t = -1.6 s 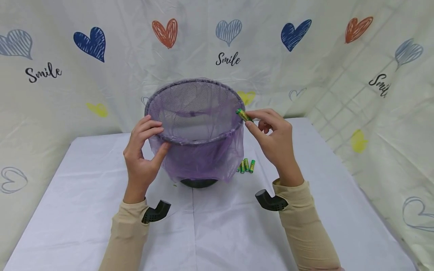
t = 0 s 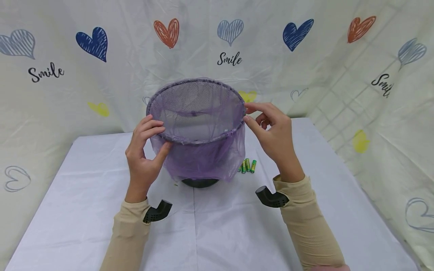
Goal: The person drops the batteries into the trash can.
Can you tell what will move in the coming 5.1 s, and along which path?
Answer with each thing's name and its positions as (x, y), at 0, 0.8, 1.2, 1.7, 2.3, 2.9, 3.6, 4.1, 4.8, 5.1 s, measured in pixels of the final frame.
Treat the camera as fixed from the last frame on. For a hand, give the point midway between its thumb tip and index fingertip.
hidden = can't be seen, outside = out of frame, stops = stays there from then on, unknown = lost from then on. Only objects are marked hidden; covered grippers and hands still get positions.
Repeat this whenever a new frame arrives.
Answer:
right hand: (251, 112) (261, 120) (264, 125) (266, 134) (267, 145) (267, 151) (265, 154) (263, 157) (261, 161) (261, 163)

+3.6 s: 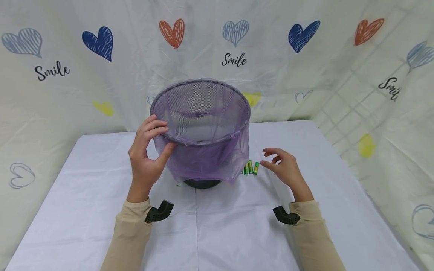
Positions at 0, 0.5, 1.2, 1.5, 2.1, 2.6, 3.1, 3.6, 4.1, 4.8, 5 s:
green and yellow battery: (256, 168) (256, 168) (256, 168) (256, 168) (256, 167) (257, 167) (257, 166) (256, 164) (255, 161) (255, 158) (255, 157)
right hand: (269, 156) (267, 159) (264, 163) (264, 165) (263, 168) (263, 168) (262, 168) (262, 165) (261, 161) stops

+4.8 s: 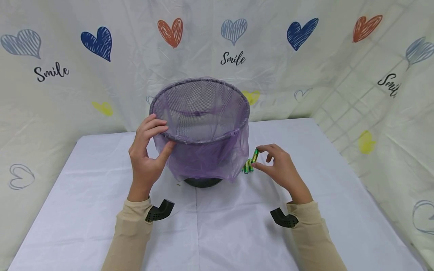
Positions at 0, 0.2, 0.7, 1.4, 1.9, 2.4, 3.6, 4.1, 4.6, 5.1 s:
green and yellow battery: (255, 156) (255, 155) (255, 154) (256, 153) (258, 151) (259, 150) (255, 134) (253, 128) (247, 123) (243, 120)
right hand: (261, 157) (261, 157) (261, 156) (262, 156) (264, 154) (266, 153) (263, 137) (259, 130) (254, 125) (250, 122)

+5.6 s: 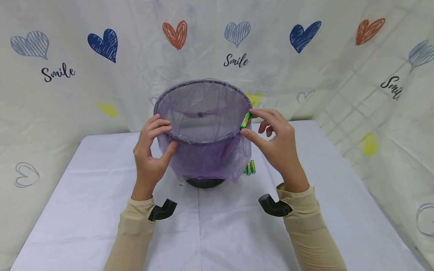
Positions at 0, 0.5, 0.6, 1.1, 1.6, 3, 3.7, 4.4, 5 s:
right hand: (252, 122) (253, 123) (253, 123) (259, 127) (265, 133) (270, 147) (270, 148) (266, 149) (264, 152)

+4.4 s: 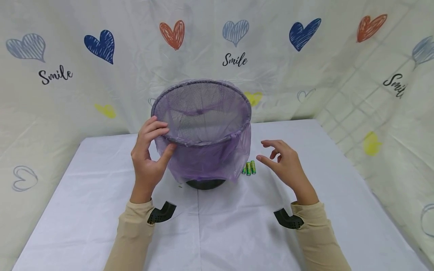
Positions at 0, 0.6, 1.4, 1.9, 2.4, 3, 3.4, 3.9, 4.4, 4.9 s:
right hand: (266, 150) (264, 152) (263, 156) (262, 158) (262, 161) (261, 166) stops

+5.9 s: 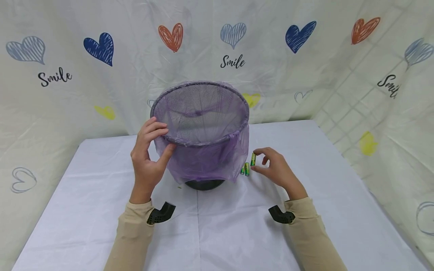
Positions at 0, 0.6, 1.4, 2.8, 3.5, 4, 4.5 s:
green and yellow battery: (253, 160) (253, 158) (255, 156) (255, 151) (254, 146) (254, 142) (255, 135)
right hand: (259, 160) (259, 159) (260, 157) (262, 152) (260, 147) (261, 143) (261, 138)

